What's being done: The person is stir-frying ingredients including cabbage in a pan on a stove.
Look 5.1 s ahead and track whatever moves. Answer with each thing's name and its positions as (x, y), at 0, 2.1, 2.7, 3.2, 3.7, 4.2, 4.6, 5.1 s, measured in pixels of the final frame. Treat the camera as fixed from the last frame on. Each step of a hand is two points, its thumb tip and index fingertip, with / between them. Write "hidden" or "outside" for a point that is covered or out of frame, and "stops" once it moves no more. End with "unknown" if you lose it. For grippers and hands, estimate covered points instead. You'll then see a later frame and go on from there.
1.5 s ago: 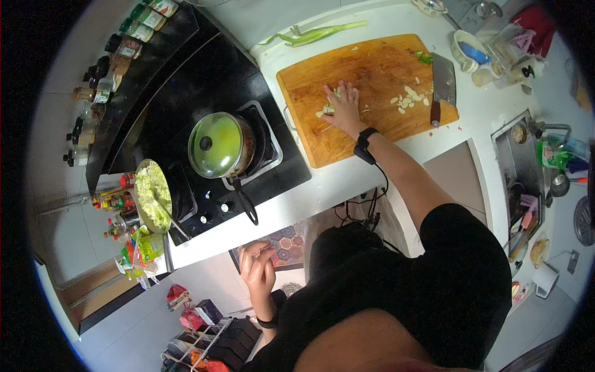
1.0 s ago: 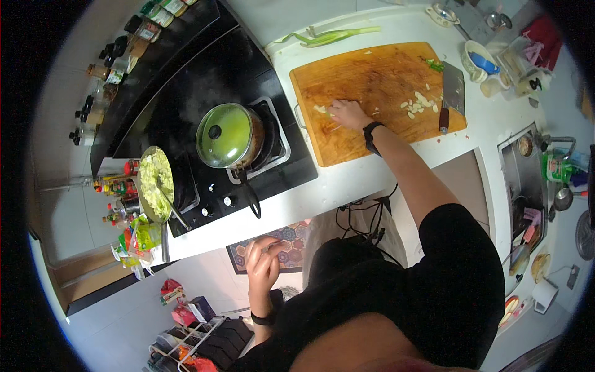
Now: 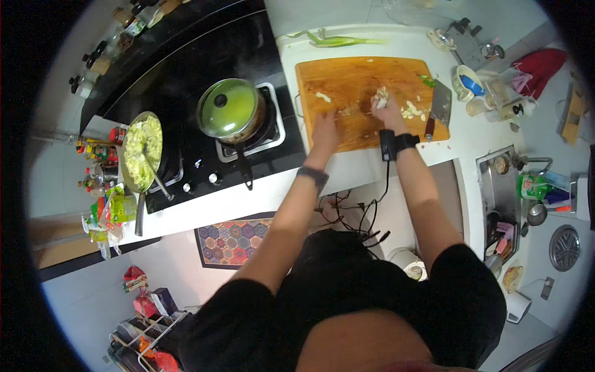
long metal spatula: (153, 171) (153, 171) (153, 171) (140, 167) (126, 184) (133, 163) (139, 166) (131, 151)
pile of chopped cabbage: (142, 152) (142, 152) (142, 152) (137, 158) (128, 168) (135, 163) (141, 154) (142, 154)
left hand: (333, 125)/(332, 112) (107, 144)/(109, 127) (109, 185)/(117, 175) (156, 205)/(156, 208) (157, 206)/(155, 210) (158, 207)/(158, 210) stops
right hand: (382, 88)/(378, 92) (125, 121)/(124, 128) (168, 159)/(170, 138) (166, 167)/(164, 158) (147, 178)/(145, 172) (154, 156)/(160, 147) (162, 167)/(167, 164) (153, 148)/(154, 141)

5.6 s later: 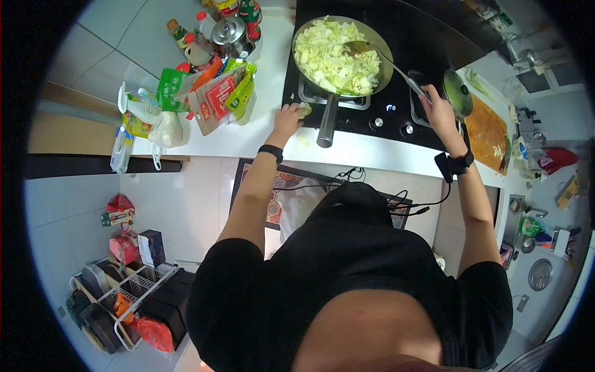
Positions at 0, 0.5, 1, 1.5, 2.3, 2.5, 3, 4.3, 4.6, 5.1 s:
long metal spatula: (390, 63) (403, 70) (429, 87) (440, 119) (392, 80) (416, 87) (406, 76) (403, 82) (416, 50) (394, 69)
small cabbage leaf piece: (304, 110) (305, 140) hidden hidden hidden hidden hidden hidden hidden hidden
left hand: (298, 119)/(302, 108) (302, 147)/(302, 145) (313, 65)/(308, 58) (330, 126)/(332, 131) (338, 131)/(333, 135) stops
right hand: (421, 95)/(424, 89) (425, 110)/(427, 102) (431, 116)/(432, 107) (427, 133)/(424, 120) (397, 109)/(398, 92) (426, 117)/(421, 99) (436, 93)/(417, 76) (408, 108)/(405, 92) (422, 73)/(420, 69) (407, 102)/(403, 94)

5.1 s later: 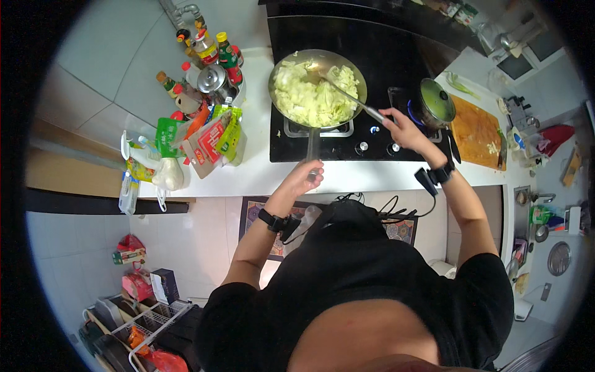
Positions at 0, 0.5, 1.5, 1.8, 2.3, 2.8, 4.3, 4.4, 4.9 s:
long metal spatula: (349, 96) (354, 104) (355, 106) (358, 115) (347, 100) (345, 89) (376, 98) stops
glass salt jar: hidden hidden hidden outside outside outside (325, 134) (327, 135) (322, 136)
black jar lid with attached spoon: hidden hidden hidden hidden outside outside (365, 134) stops
left hand: (321, 163)/(320, 164) (323, 164)/(321, 164) (323, 164)/(320, 163) (322, 164)/(320, 166) (287, 136)/(272, 123) outside (340, 151)/(315, 110) (336, 152)/(313, 111) (328, 153)/(313, 111)
right hand: (383, 121)/(379, 114) (383, 127)/(385, 119) (392, 134)/(390, 121) (388, 140)/(388, 129) (373, 136)/(374, 126) (370, 125)/(373, 109) (369, 142)/(373, 124) (376, 146)/(382, 128) (367, 146)/(377, 128)

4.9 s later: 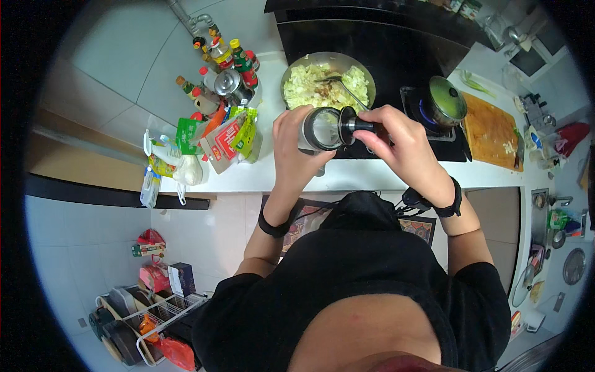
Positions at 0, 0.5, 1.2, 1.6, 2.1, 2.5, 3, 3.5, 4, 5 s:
long metal spatula: (351, 94) (351, 94) (351, 94) (351, 94) (351, 94) (351, 94) (351, 94) (356, 106) (354, 99) (373, 96)
pile of chopped cabbage: (324, 88) (324, 88) (324, 88) (324, 88) (324, 88) (324, 88) (324, 88) (324, 88) (327, 75) (325, 95)
glass salt jar: (319, 131) (313, 124) (323, 120) (322, 119) (308, 117) (271, 136) (304, 73) outside outside hidden
black jar lid with attached spoon: (351, 126) (368, 117) (374, 116) (375, 114) (375, 105) (371, 91) (322, 41) outside outside hidden
left hand: (329, 148)/(312, 109) (325, 139)/(304, 104) (327, 137)/(312, 102) (327, 136)/(312, 102) (319, 133)/(297, 102) (286, 146)/(259, 126) (322, 92)/(304, 60) outside outside (319, 153)/(317, 158)
right hand: (358, 139)/(368, 121) (379, 128)/(386, 112) (385, 130)/(386, 116) (384, 127)/(387, 114) (387, 115)/(389, 103) (382, 91)/(387, 86) (326, 58)/(330, 15) (377, 143)/(385, 132) (374, 126)/(379, 120) (403, 120)/(405, 112)

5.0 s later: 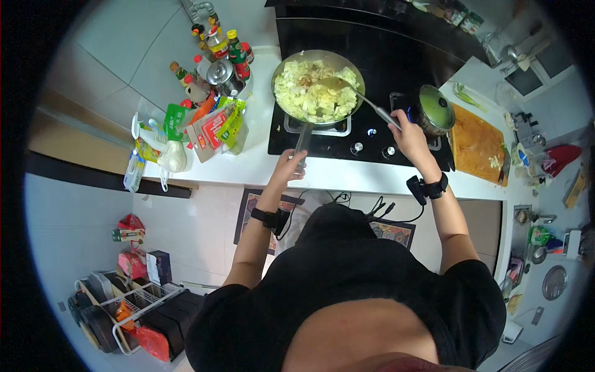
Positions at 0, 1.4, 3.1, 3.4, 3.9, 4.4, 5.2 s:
long metal spatula: (363, 98) (368, 90) (320, 83) (351, 91) (357, 112) (363, 68) (356, 122)
pile of chopped cabbage: (314, 90) (297, 84) (280, 93) (285, 92) (292, 83) (306, 87) (281, 88)
left hand: (303, 149)/(301, 153) (319, 156)/(317, 158) (316, 154)/(313, 157) (314, 153)/(312, 156) (314, 154)/(312, 156) (312, 154)/(309, 156) (310, 155)/(305, 158)
right hand: (390, 124)/(393, 116) (383, 110)/(387, 106) (363, 81)/(335, 80) (392, 116)/(379, 99) (390, 136)/(384, 118) (384, 80)/(387, 79) (387, 151)/(385, 136)

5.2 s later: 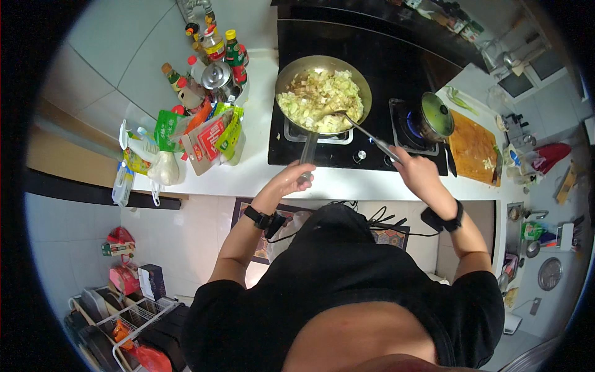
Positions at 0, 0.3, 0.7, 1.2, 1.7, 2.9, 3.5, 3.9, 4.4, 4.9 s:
long metal spatula: (363, 131) (362, 92) (350, 106) (370, 127) (376, 87) (376, 89) (378, 109) (368, 96) (346, 101) (377, 115)
right hand: (395, 161)/(393, 145) (390, 119)/(390, 106) (363, 117)/(362, 120) (408, 163)/(407, 145) (396, 116)/(399, 108) (395, 116)/(396, 106) (419, 136)/(413, 121) (391, 119)/(389, 107) (367, 120)/(366, 114) (400, 131)/(398, 124)

